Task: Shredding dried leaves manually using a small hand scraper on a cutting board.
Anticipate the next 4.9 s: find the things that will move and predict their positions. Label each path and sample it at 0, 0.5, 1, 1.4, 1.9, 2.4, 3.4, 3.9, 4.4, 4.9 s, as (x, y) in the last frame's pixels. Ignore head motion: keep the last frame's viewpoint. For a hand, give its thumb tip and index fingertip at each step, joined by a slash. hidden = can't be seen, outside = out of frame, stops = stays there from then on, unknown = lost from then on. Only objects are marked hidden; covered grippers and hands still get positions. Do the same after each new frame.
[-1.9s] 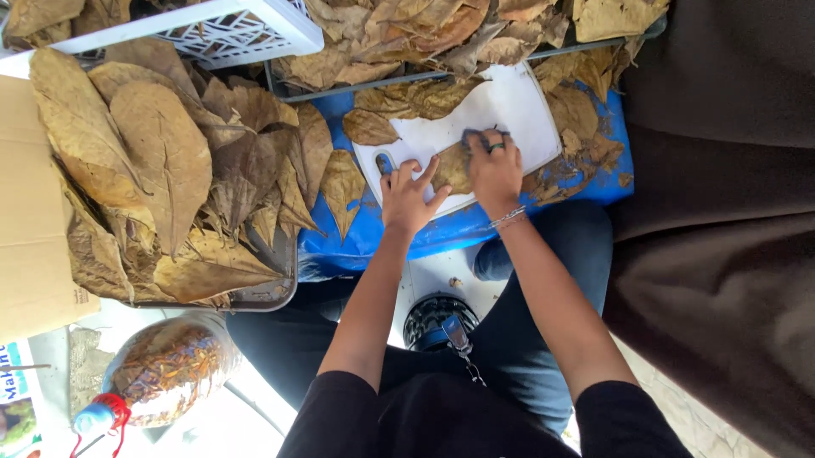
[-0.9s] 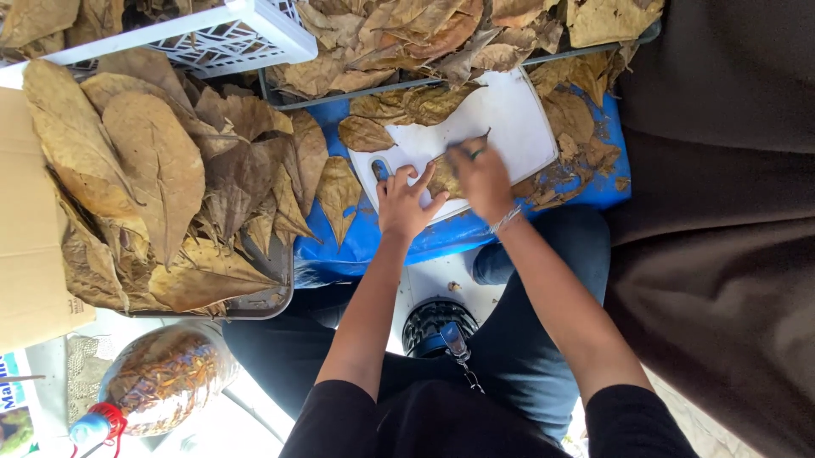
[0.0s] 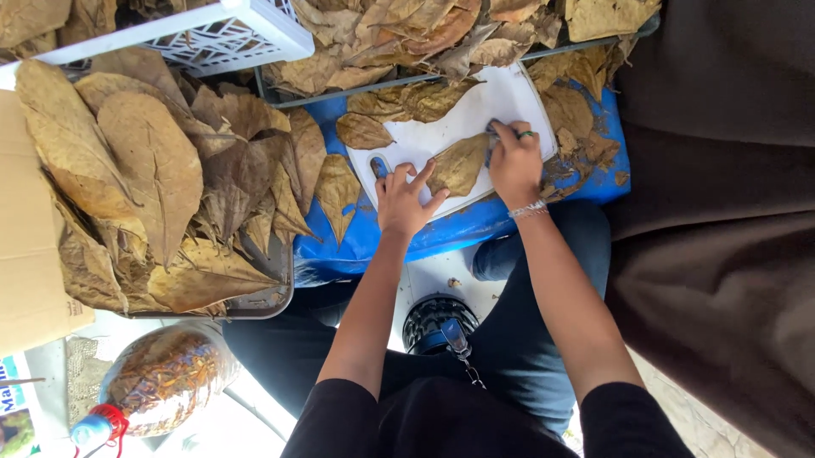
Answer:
blue-grey cloth: (497, 135) (497, 180) (510, 180) (496, 203) (465, 229) (506, 164) (518, 115) (487, 118) (482, 129) (475, 132)
small dried leaf: (458, 167) (464, 170) (464, 160) (480, 137) (474, 140) (474, 140) (453, 156) (452, 157) (453, 160) (464, 152)
left hand: (448, 194)/(435, 163) (443, 188)/(428, 157) (441, 187)/(425, 162) (442, 186)/(424, 161) (440, 185)/(426, 165) (446, 192)/(443, 169) (444, 188)/(440, 173) (446, 192)/(436, 181) stops
right hand: (499, 145)/(491, 125) (498, 176)/(499, 158) (501, 173)/(508, 162) (492, 170)/(490, 173) (459, 194)/(449, 200) (503, 147)/(510, 138) (504, 133)/(499, 118) (468, 144)/(462, 128) (473, 156)/(466, 135) (471, 162)/(462, 144)

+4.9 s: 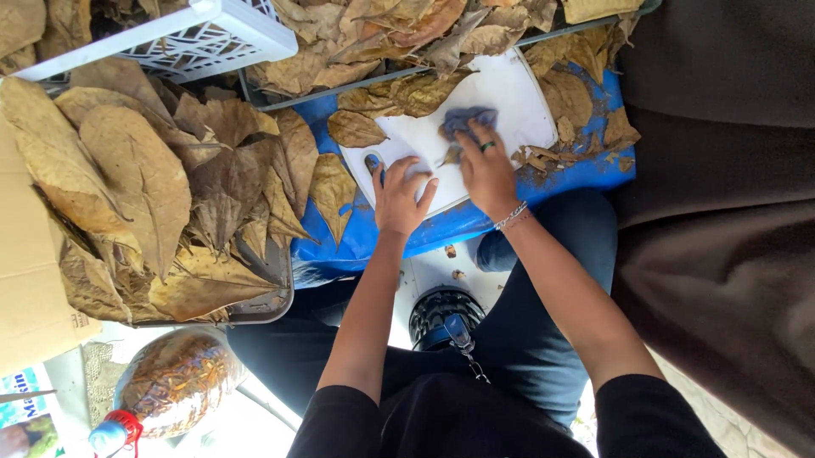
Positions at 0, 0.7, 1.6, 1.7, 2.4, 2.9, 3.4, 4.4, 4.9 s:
blue-grey cloth: (467, 122) (419, 172) (433, 160) (444, 143) (456, 144) (442, 157) (427, 162) stops
right hand: (465, 154)/(454, 135) (430, 195)/(415, 184) (438, 179)/(436, 158) (446, 165)/(445, 145) (447, 159)/(445, 143) (440, 166)/(437, 147) (433, 169)/(427, 153) (437, 171)/(431, 159) (434, 174)/(433, 161)

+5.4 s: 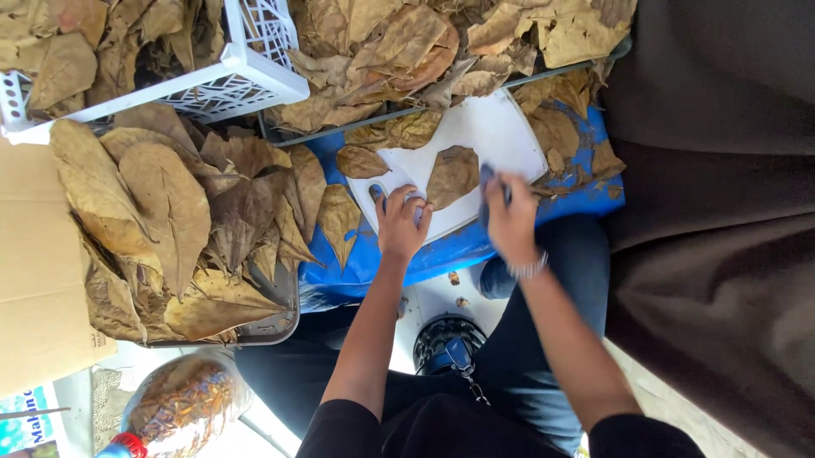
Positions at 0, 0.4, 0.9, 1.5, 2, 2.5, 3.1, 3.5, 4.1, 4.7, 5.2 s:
blue-grey cloth: (488, 193) (467, 228) (475, 223) (465, 225) stops
small dried leaf: (452, 176) (458, 177) (426, 212) (111, 210) (123, 182) (127, 190) stops
left hand: (432, 205)/(421, 208) (439, 209)/(424, 210) (397, 240)/(396, 248) (132, 266)/(115, 278) (163, 218)/(145, 224) (231, 177)/(217, 173) (385, 42)/(352, 40) (369, 41)/(356, 37) (377, 40)/(349, 33) (362, 4)/(353, 5) outside
right hand: (488, 183)/(486, 180) (472, 213)/(468, 212) (481, 203)/(480, 206) (469, 202)/(467, 204) (464, 200)/(460, 204) stops

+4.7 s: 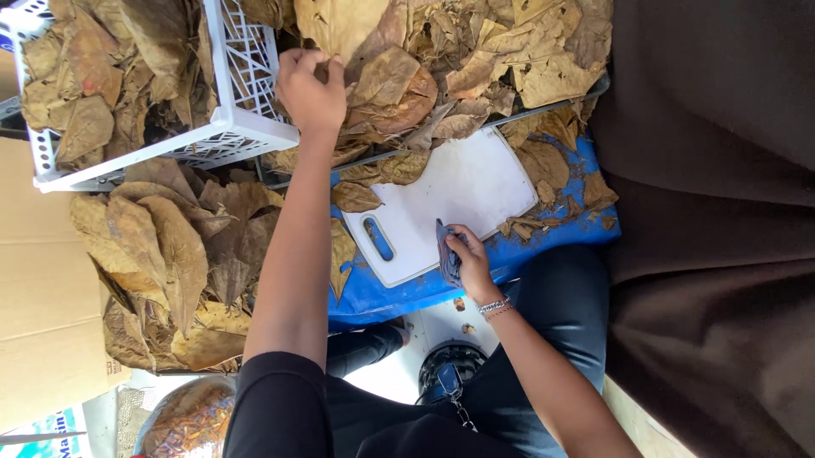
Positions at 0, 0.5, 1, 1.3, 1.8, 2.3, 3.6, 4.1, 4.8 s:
blue-grey cloth: (447, 252) (447, 253) (447, 252) (447, 252) (517, 226) (410, 252) (438, 209) (439, 216) (453, 202)
broad oval dried leaf: (341, 20) (329, 14) (343, 3) (360, 9) (454, 215) (453, 218) (450, 213) (440, 223) (440, 223)
left hand: (335, 60)/(327, 62) (301, 18)/(295, 9) outside/(299, 11) (318, 29)/(327, 30) (407, 247)/(408, 259) (408, 256)/(410, 261) (415, 248)/(412, 262) (419, 239)/(411, 218) (423, 248)/(424, 223)
right hand: (449, 239)/(443, 231) (448, 239)/(443, 233) (448, 239)/(442, 232) (449, 237)/(443, 230) (538, 211)/(538, 214) (412, 256)/(408, 236) (439, 224)/(429, 208) (429, 224)/(434, 215) (448, 214)/(443, 199)

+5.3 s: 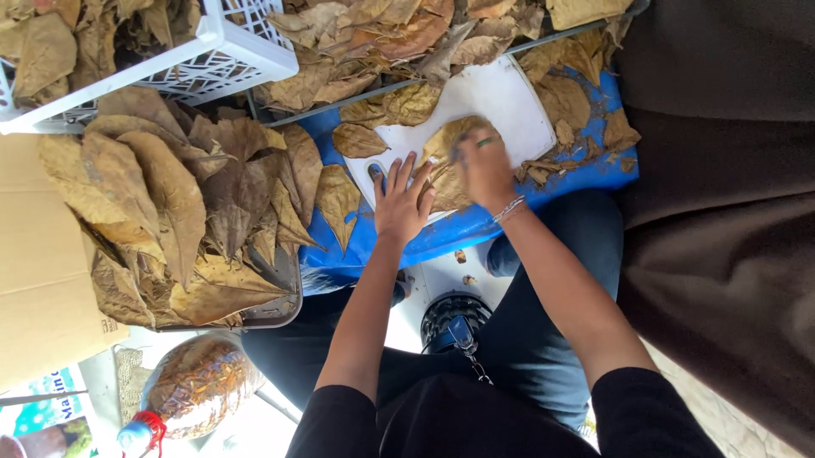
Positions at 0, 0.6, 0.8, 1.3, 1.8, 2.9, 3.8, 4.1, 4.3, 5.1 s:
blue-grey cloth: (463, 149) (437, 176) (464, 139) (467, 137) (476, 134) (446, 173) (446, 178) (479, 138) (443, 170) (440, 161)
left hand: (432, 191)/(431, 164) (432, 195)/(423, 162) (434, 194)/(423, 161) (427, 188)/(421, 159) stops
right hand: (457, 158)/(461, 151) (436, 184)/(436, 168) (458, 148)/(463, 138) (456, 151)/(462, 138) (467, 149)/(475, 139) (444, 187)/(446, 173) (444, 189)/(448, 173) (470, 154)/(479, 143) (446, 177)/(450, 163) (440, 171)/(442, 156)

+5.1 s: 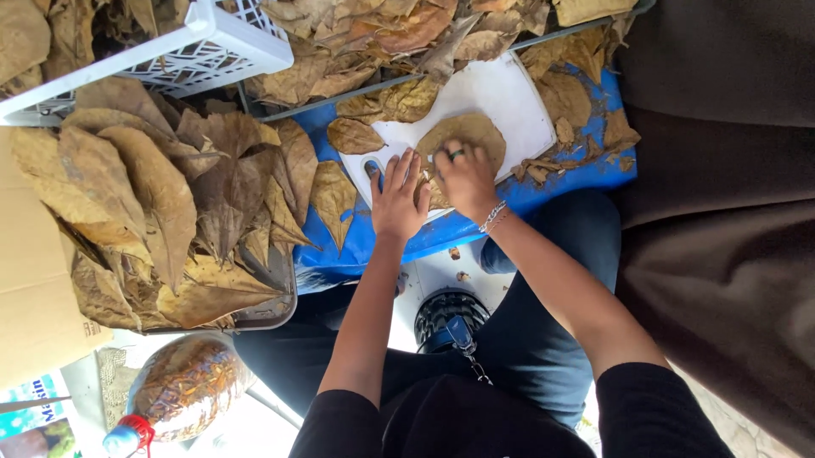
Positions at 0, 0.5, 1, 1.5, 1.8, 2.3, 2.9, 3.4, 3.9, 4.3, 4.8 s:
blue-grey cloth: (443, 159) (502, 165) (532, 173) (542, 163) (561, 157) (481, 179) (441, 179) (434, 179) (414, 186) (438, 154) (434, 162)
left hand: (427, 185)/(418, 155) (430, 187)/(422, 157) (443, 196)/(422, 170) (440, 198)/(437, 199) (411, 172)/(416, 179) (422, 183)/(414, 168) (426, 192)/(421, 173) stops
right hand: (442, 170)/(445, 154) (510, 146)/(506, 153) (541, 150)/(548, 175) (559, 143)/(559, 160) (578, 139)/(578, 159) (475, 172)/(473, 166) (439, 185)/(442, 177) (430, 183)/(435, 177) (422, 185)/(424, 170) (433, 169)/(438, 157) (434, 175)/(440, 161)

